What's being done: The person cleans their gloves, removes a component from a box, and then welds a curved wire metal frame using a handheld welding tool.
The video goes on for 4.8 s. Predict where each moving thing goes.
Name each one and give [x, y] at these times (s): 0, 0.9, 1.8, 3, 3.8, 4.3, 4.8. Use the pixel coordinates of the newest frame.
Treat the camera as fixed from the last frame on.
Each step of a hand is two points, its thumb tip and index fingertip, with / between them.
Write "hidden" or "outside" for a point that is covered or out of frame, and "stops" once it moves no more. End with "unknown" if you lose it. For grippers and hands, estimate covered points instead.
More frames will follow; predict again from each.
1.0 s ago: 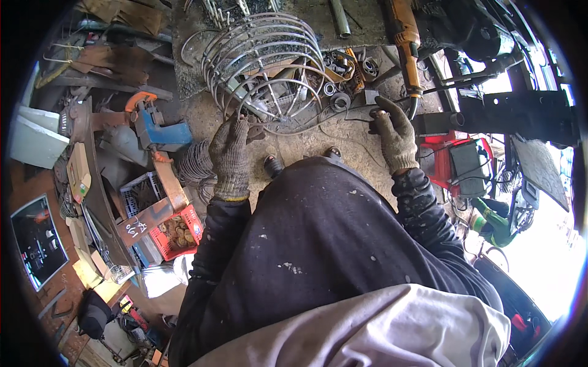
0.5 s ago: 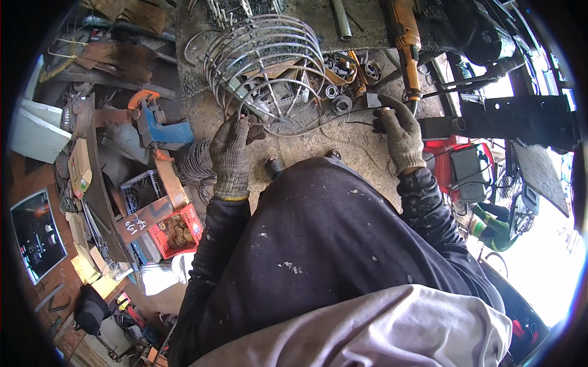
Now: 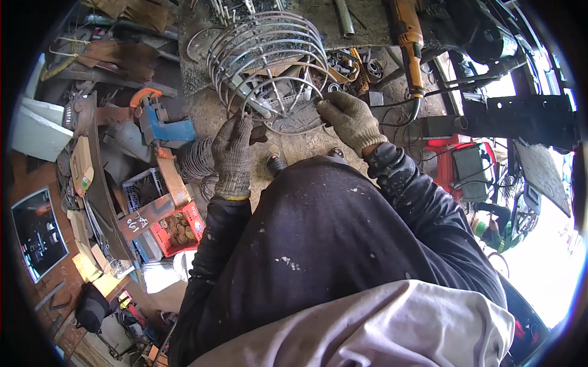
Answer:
curved metal rod: [279, 79] [296, 122] [280, 74] [297, 94] [292, 96] [289, 64] [279, 75]
left hand: [241, 119]/[245, 114] [244, 179]/[250, 152] [249, 123]/[255, 118] [255, 123]/[270, 122] [252, 125]/[259, 121] [223, 99]/[244, 107] [246, 126]/[253, 117]
right hand: [321, 106]/[320, 104] [373, 119]/[344, 145] [331, 95]/[320, 93] [345, 95]/[324, 113] [332, 98]/[323, 122] [340, 80]/[319, 88] [328, 102]/[317, 99]

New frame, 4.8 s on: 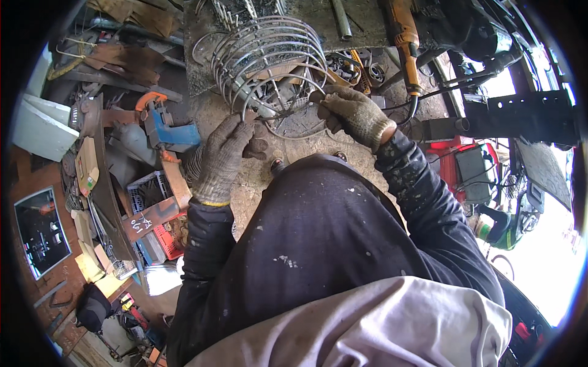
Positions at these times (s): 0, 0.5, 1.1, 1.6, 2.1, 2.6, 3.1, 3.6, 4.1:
right hand: [327, 101]/[317, 99] [323, 96]/[316, 93] [326, 97]/[322, 95] [326, 99]/[322, 97] [324, 98]/[321, 98] [323, 99]/[320, 99] [323, 100]/[320, 98] [324, 98]/[321, 97] [449, 75]/[442, 68]

